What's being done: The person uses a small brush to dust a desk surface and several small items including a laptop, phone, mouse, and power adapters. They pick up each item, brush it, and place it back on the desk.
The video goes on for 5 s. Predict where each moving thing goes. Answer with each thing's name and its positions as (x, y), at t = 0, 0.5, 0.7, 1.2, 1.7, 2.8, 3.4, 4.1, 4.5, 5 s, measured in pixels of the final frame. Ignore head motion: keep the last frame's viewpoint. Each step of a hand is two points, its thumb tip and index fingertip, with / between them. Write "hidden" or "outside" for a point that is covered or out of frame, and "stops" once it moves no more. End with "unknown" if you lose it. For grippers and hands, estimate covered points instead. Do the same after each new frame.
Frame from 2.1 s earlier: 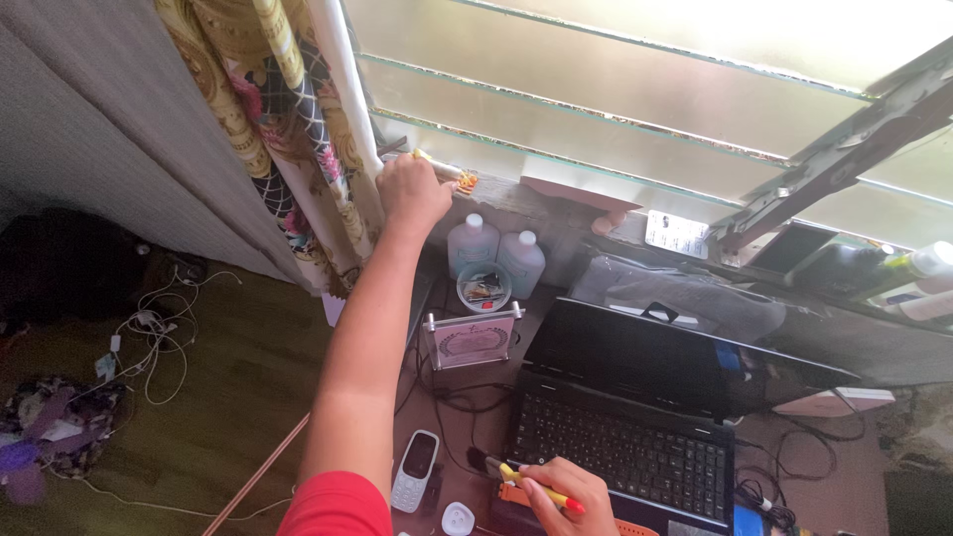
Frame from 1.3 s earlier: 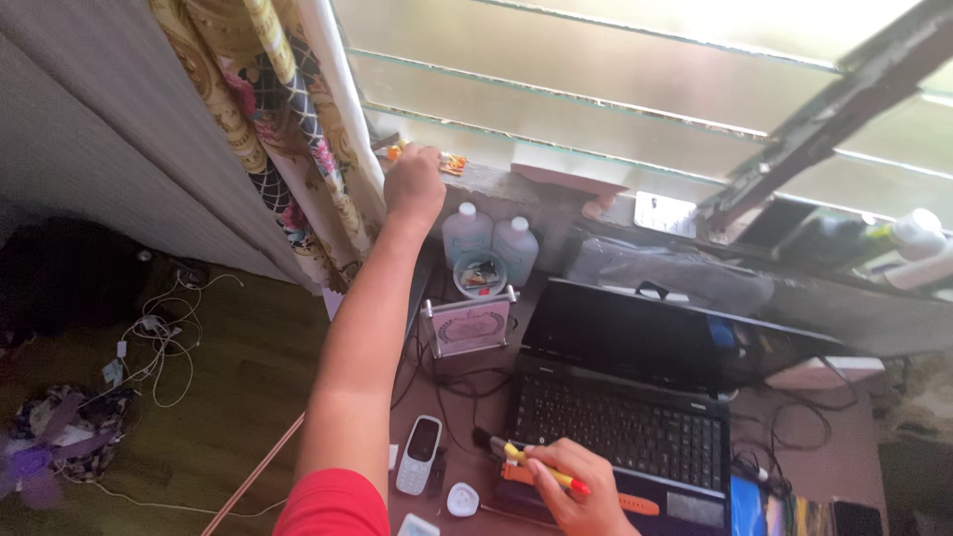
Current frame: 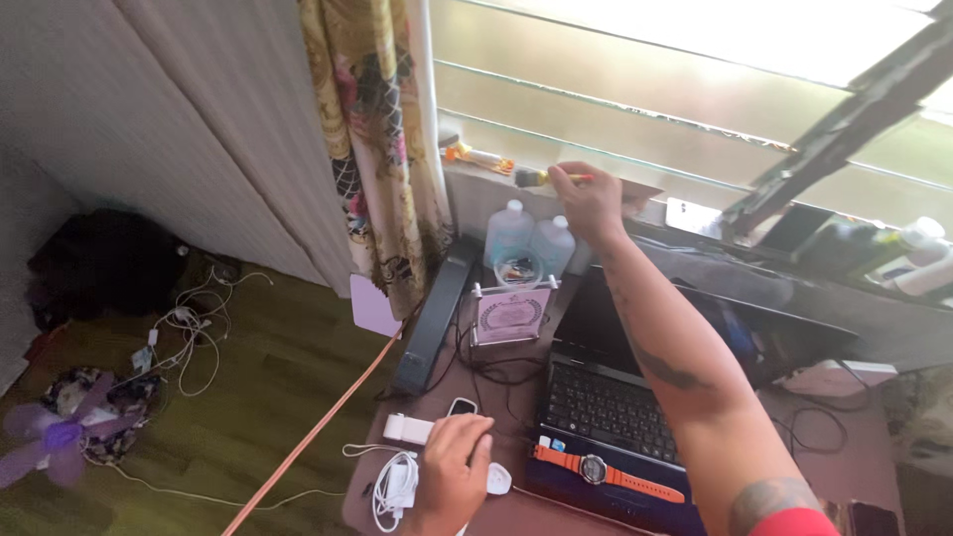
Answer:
small brush with yellow and red handle: (554, 177) (588, 184) (594, 182) (599, 185) (628, 204) outside outside outside outside outside
left hand: (485, 439)/(486, 423) (496, 355)/(498, 339) (520, 331)/(523, 312) (518, 403)/(522, 384) (512, 440)/(514, 431) (593, 506)/(605, 451) (594, 500)/(598, 434) (594, 493)/(605, 429) outside/(629, 531) outside/(545, 520)
right hand: (554, 172)/(555, 170) (580, 173)/(588, 176) (575, 175)/(581, 175) (588, 179)/(592, 177) (616, 197)/(617, 189) outside outside outside outside outside

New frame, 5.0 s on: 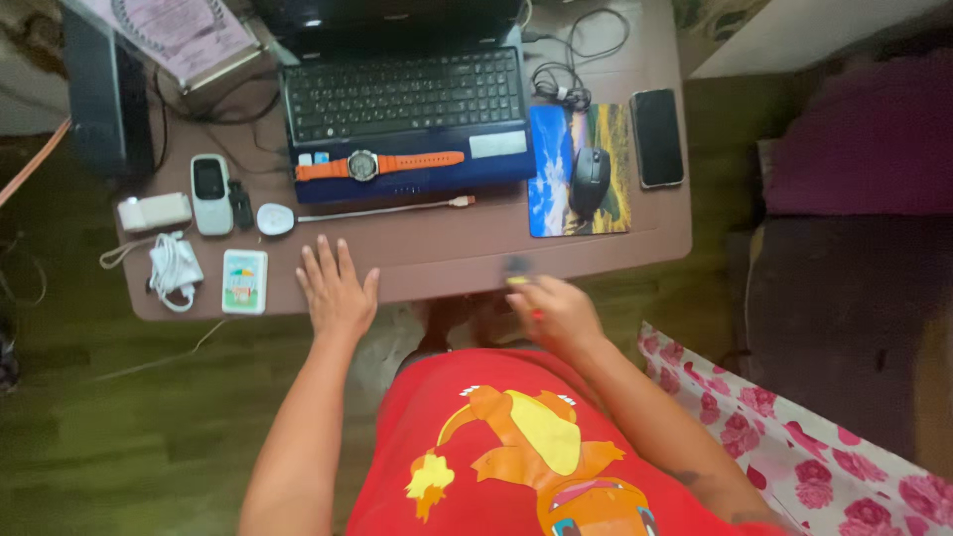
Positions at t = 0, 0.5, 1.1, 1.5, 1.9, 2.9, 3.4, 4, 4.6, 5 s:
small brush with yellow and red handle: (524, 290) (462, 283) (673, 238) (511, 283) (596, 249) (662, 224) (694, 115) (646, 71) (648, 62) (656, 64)
left hand: (376, 274)/(338, 242) (378, 268)/(340, 236) (379, 271)/(344, 233) (380, 267)/(345, 229) (381, 269)/(345, 230) (382, 270)/(348, 230) (382, 275)/(348, 234) (397, 249)/(358, 222) stops
right hand: (517, 298)/(518, 289) (456, 301)/(456, 289) (672, 238)/(675, 235) (509, 295)/(510, 285) (603, 242)/(605, 245) (670, 212)/(670, 215) (686, 120)/(699, 107) (645, 74)/(649, 70) (648, 61)/(654, 60) (654, 58)/(661, 57)

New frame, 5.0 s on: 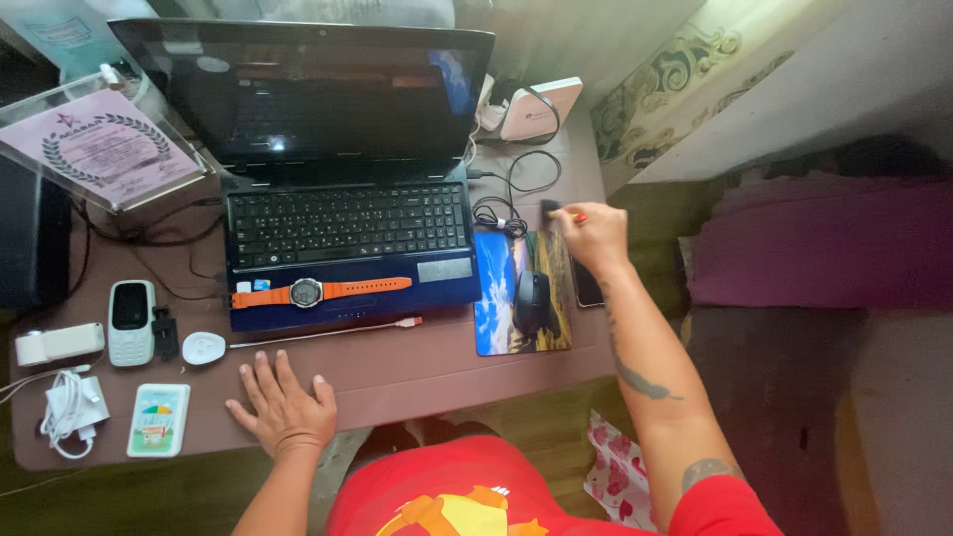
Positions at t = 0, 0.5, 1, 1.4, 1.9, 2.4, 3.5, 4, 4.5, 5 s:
small brush with yellow and red handle: (563, 214) (605, 185) (601, 198) (618, 228) (607, 268) (579, 223) (483, 259) (550, 191) (596, 206) (612, 341)
black smartphone: (587, 280) (587, 280) (587, 280) (587, 280) (580, 252) (550, 224) (436, 220) (435, 228) stops
right hand: (561, 210)/(567, 209) (609, 177)/(613, 179) (604, 190)/(609, 190) (616, 230)/(619, 214) (570, 275)/(609, 265) (547, 239)/(579, 243) (412, 247)/(458, 228) (548, 183)/(556, 199) (596, 192)/(598, 212) (610, 312)/(624, 335)

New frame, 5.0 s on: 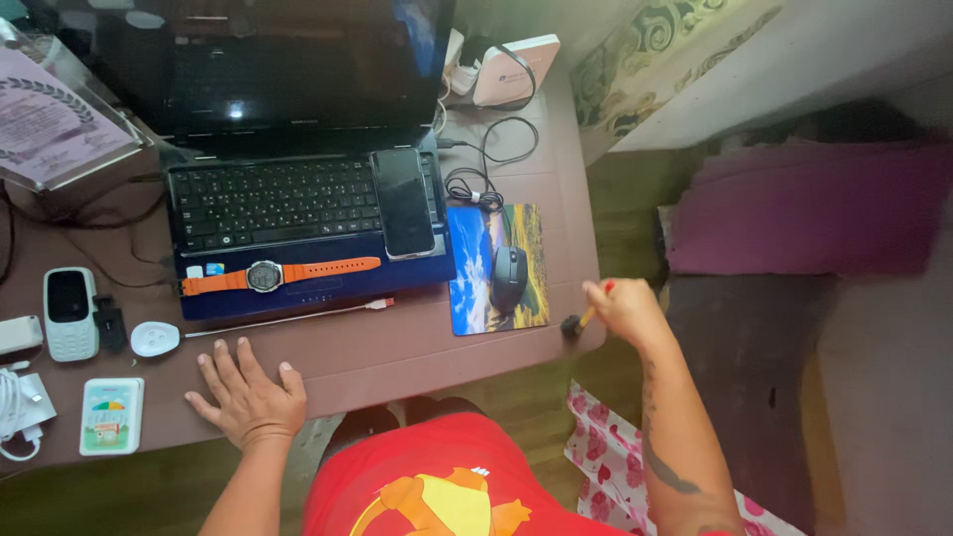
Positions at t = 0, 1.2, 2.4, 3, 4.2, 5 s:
small brush with yellow and red handle: (588, 311) (564, 217) (566, 174) (581, 265) (571, 251) (570, 66)
left hand: (287, 370)/(240, 340) (343, 335)/(329, 304) (415, 236)/(396, 183) (337, 222)/(316, 174) (344, 222)/(325, 176) (350, 221)/(330, 175)
right hand: (586, 282)/(600, 305) (568, 211)/(571, 211) (565, 171)/(568, 167) (581, 248)/(588, 253) (568, 231)/(580, 240) (571, 61)/(572, 61)

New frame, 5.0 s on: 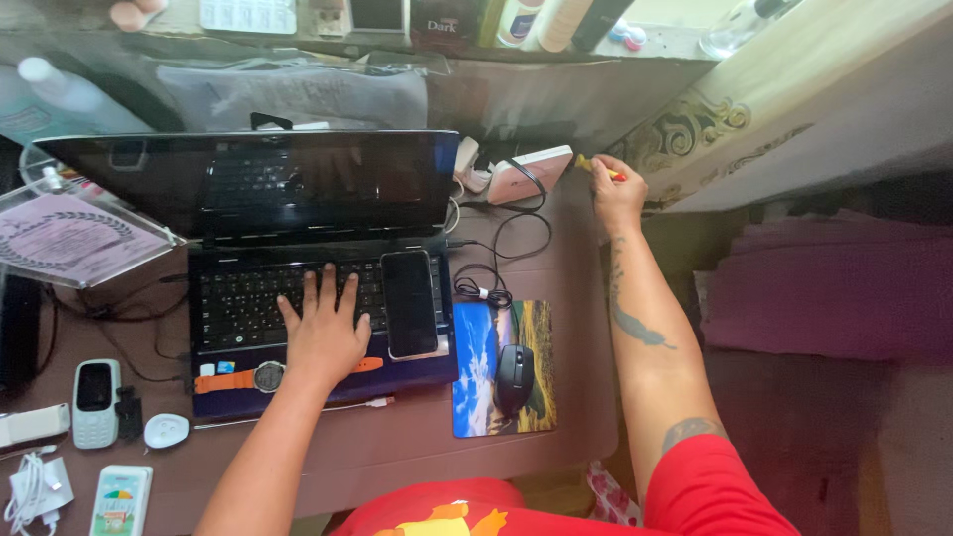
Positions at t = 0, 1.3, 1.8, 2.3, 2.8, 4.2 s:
small brush with yellow and red handle: (594, 167) (611, 332) (632, 449) (608, 323) (592, 194) (562, 214)
right hand: (595, 164)/(597, 162) (615, 322)/(615, 327) (634, 426)/(641, 451) (616, 298)/(620, 305) (599, 180)/(596, 187) (574, 197)/(570, 213)

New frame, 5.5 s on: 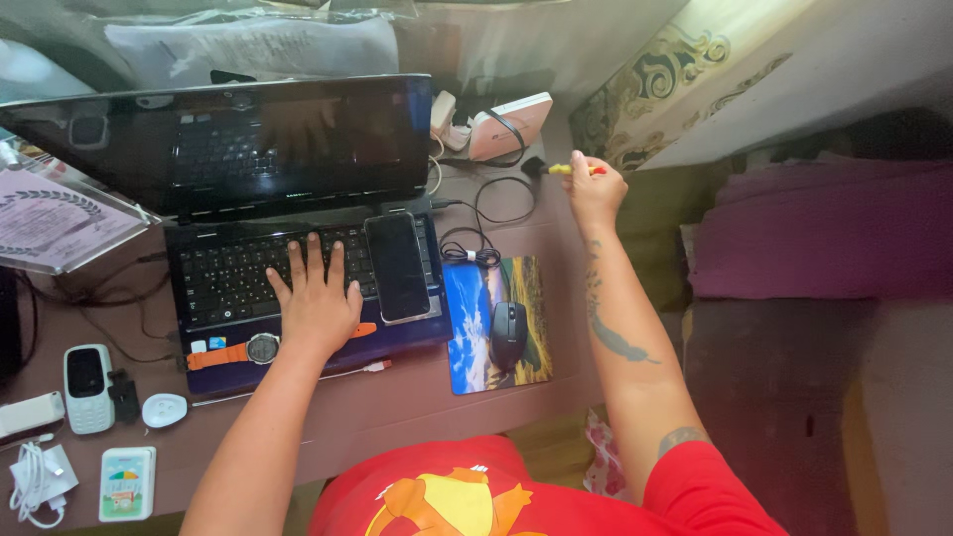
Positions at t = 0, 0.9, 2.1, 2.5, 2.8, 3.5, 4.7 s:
small brush with yellow and red handle: (566, 170) (565, 128) (584, 275) (541, 256) (531, 247) (581, 228) (589, 310)
right hand: (577, 153)/(573, 162) (573, 115)/(573, 121) (592, 267)/(591, 266) (549, 249)/(545, 251) (539, 246)/(536, 244) (587, 219)/(587, 222) (593, 310)/(593, 303)

